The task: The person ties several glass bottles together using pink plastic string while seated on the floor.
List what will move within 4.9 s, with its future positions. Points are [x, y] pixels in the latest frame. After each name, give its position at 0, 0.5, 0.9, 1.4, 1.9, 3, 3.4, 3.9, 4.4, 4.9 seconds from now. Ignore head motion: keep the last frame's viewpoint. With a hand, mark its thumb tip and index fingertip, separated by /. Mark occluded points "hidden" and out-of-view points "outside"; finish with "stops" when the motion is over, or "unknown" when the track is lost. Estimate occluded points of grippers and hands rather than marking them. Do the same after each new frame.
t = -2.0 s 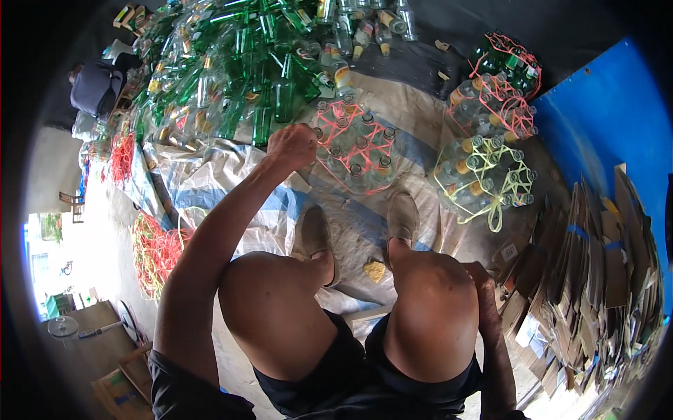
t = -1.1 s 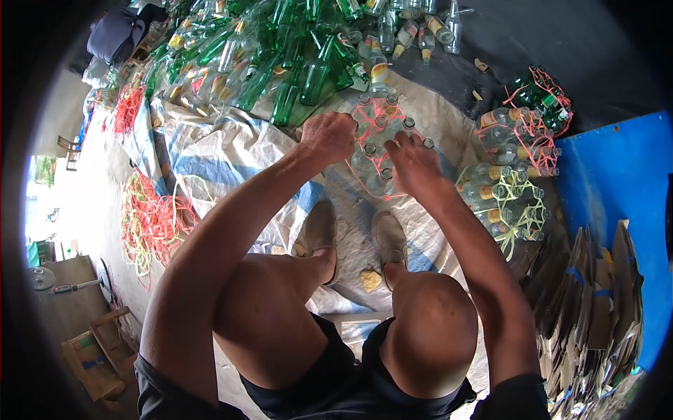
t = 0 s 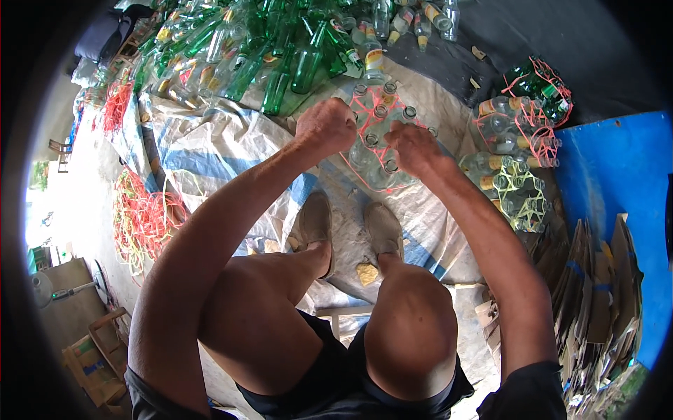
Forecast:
bundle of clear glass bottles tied with pink string: [384, 139] [403, 172] [429, 202] [447, 238] [461, 246] stops
left hand: [344, 125]/[347, 127] [372, 154]/[376, 157] [406, 197]/[407, 200] [429, 243]/[424, 243] [442, 260]/[438, 256] [444, 266]/[444, 268] [445, 265]/[440, 262] [450, 265]/[442, 262] [454, 255]/[445, 252] [480, 260]/[474, 251]
right hand: [401, 149]/[387, 144] [426, 177]/[414, 173] [459, 217]/[448, 211] [471, 260]/[465, 256] [477, 272]/[476, 269] [479, 281]/[474, 272] [477, 278]/[474, 267] [466, 276]/[471, 267] [452, 270]/[456, 270] [443, 293]/[446, 290]

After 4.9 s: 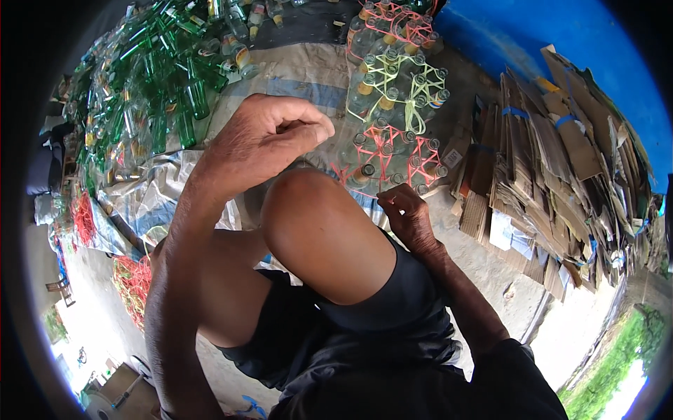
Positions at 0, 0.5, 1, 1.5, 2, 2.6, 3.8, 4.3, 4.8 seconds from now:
left hand: [319, 135]/[321, 134] [308, 111]/[309, 109] [298, 106]/[300, 104] [300, 114]/[302, 112] [298, 117]/[299, 115] [294, 122]/[294, 120] [280, 126]/[282, 125] [286, 136]/[286, 135] [285, 144]/[286, 144]
right hand: [381, 203]/[382, 199] [384, 178]/[381, 175] [371, 153]/[374, 162] [368, 153]/[373, 157] [370, 153]/[373, 154] [376, 150]/[375, 152] [369, 182]/[362, 192] [368, 188]/[364, 197] [368, 193]/[369, 194]

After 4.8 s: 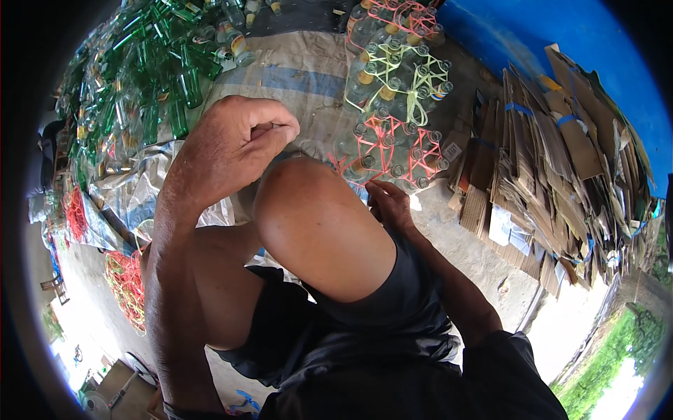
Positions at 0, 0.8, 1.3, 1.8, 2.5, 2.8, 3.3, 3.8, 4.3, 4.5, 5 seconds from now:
left hand: [288, 134]/[288, 133] [287, 138]/[286, 138] [285, 137]/[284, 138] [288, 135]/[285, 138] [172, 252]/[170, 242] [226, 260]/[228, 254] [132, 260]/[130, 241] [173, 227]/[173, 213] [179, 227]/[178, 213] [169, 239]/[169, 225] outside
right hand: [367, 185]/[368, 186] [375, 199]/[372, 206] [395, 223]/[394, 226] [404, 209]/[402, 209] [331, 226]/[338, 167] [353, 218]/[350, 172] [393, 236]/[389, 230] [372, 203]/[374, 193] [375, 213]/[373, 214] [376, 214]/[372, 213] [312, 255]/[317, 187]

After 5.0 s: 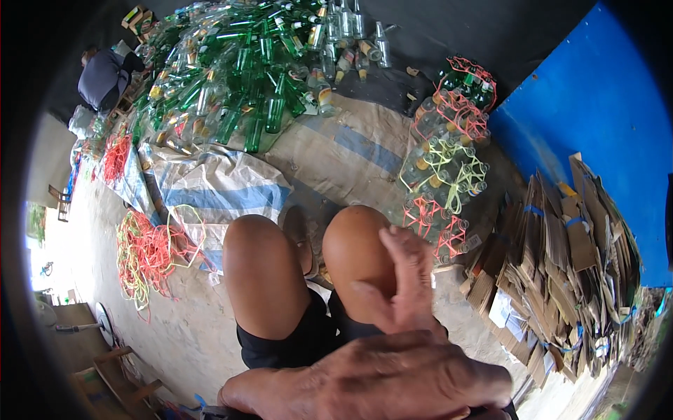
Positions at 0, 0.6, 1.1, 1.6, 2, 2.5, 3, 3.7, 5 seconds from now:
left hand: outside/[506, 410] outside [346, 396]/[359, 332] [299, 226]/[301, 214] [342, 203]/[357, 205] [359, 243]/[356, 239] [349, 232]/[352, 227] [356, 235]/[356, 231] [325, 210]/[341, 204]
right hand: [351, 279]/[378, 227] [347, 276]/[373, 223] [346, 275]/[371, 223] [360, 273]/[382, 222] [362, 269]/[391, 221] [368, 268]/[395, 220] [372, 266]/[396, 218] [370, 265]/[396, 216] [356, 270]/[382, 222]

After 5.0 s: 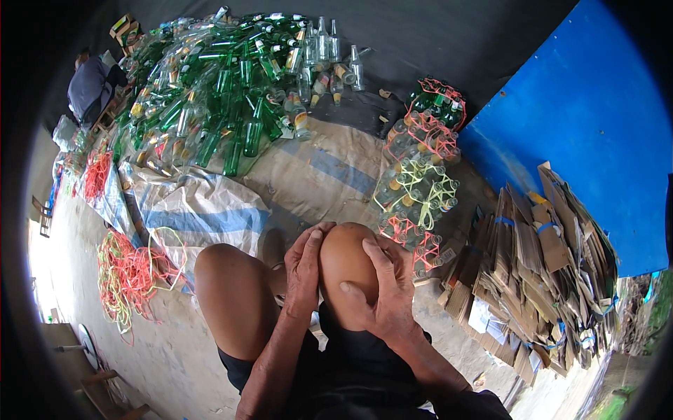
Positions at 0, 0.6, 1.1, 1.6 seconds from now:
left hand: [314, 232]/[328, 227] [313, 253]/[322, 242] [313, 304]/[317, 290] [210, 325]/[209, 319]

